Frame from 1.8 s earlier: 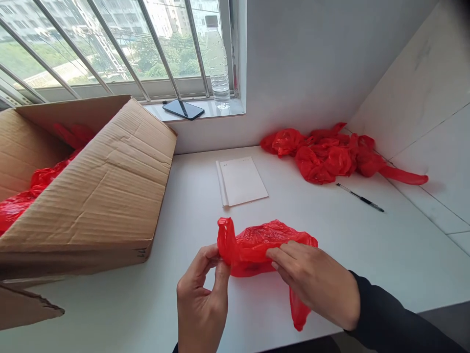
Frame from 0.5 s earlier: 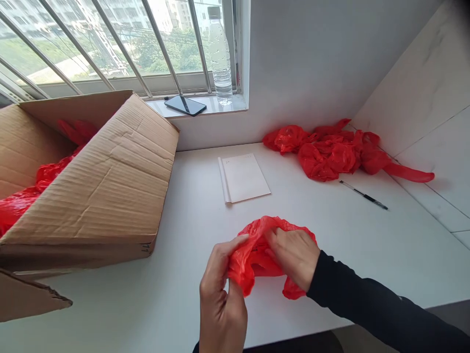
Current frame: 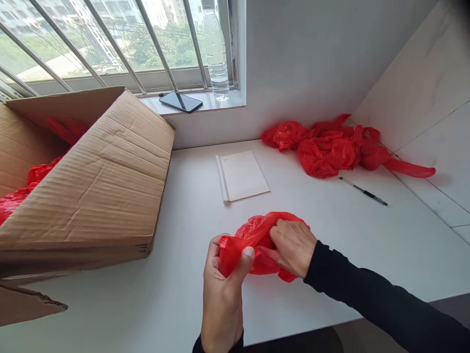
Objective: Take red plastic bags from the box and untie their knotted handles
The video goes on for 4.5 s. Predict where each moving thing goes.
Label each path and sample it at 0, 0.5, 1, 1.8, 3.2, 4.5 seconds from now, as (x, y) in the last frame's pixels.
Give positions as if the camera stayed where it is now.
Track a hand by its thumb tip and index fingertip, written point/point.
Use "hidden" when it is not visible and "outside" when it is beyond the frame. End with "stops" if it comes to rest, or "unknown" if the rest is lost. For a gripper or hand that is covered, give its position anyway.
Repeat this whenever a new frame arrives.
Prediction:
red plastic bag: (258, 241) (250, 237) (234, 255) (247, 245) (249, 235) (246, 241)
left hand: (249, 248)/(241, 244) (221, 256)/(224, 248) (221, 260)/(194, 235) (243, 256)/(225, 238) (239, 235)/(216, 214) (238, 251)/(205, 231)
right hand: (262, 244)/(276, 248) (255, 224)/(274, 236) (253, 253)/(252, 250) (252, 248)/(264, 252) (285, 234)/(268, 226) (285, 249)/(277, 254)

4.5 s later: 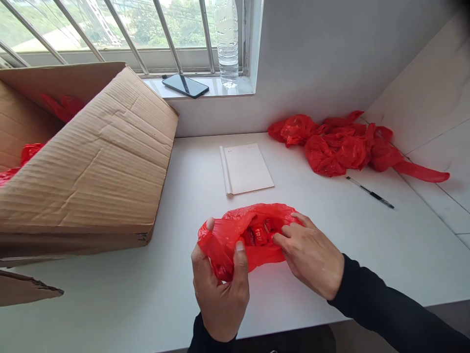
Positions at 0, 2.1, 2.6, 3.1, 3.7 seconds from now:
red plastic bag: (248, 235) hidden (205, 278) (223, 299) (231, 259)

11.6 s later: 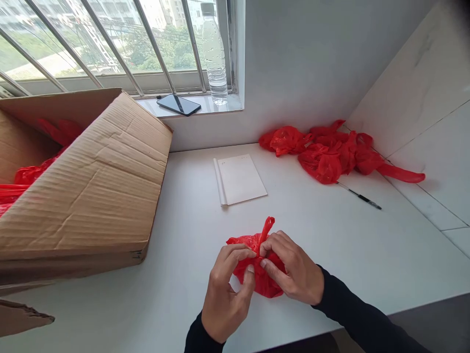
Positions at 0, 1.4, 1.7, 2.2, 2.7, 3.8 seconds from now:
red plastic bag: (258, 263) (262, 263) (263, 262) (260, 253) (264, 247) (262, 246)
left hand: (252, 267)/(258, 260) (248, 260)/(251, 257) (254, 259)/(255, 252) (251, 261)/(256, 249) (236, 256)/(233, 237) (236, 251)/(228, 243)
right hand: (268, 263)/(266, 263) (270, 247)/(270, 251) (269, 243)/(269, 246) (271, 258)/(270, 225) (285, 240)/(282, 230) (300, 246)/(299, 230)

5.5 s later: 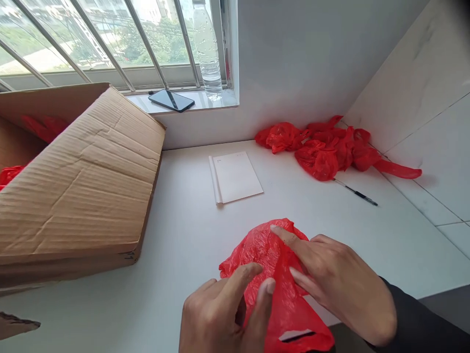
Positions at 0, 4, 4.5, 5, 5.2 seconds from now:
red plastic bag: (272, 275) (258, 278) (268, 295) (274, 293) (251, 290)
right hand: (301, 264)/(274, 228) (328, 245)/(318, 204) (292, 280)/(277, 241) (234, 251)/(218, 226) (256, 213)/(232, 194)

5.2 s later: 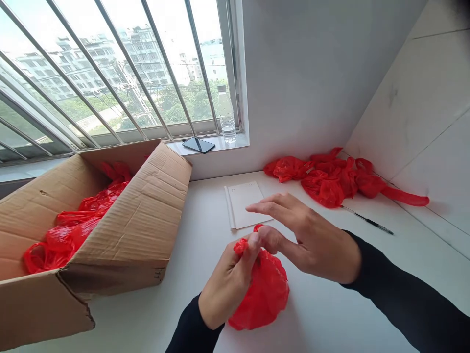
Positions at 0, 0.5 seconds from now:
red plastic bag: (260, 287) (245, 289)
left hand: (266, 242)/(258, 265) (251, 247)/(249, 252)
right hand: (262, 231)/(246, 218) (250, 273)/(243, 243)

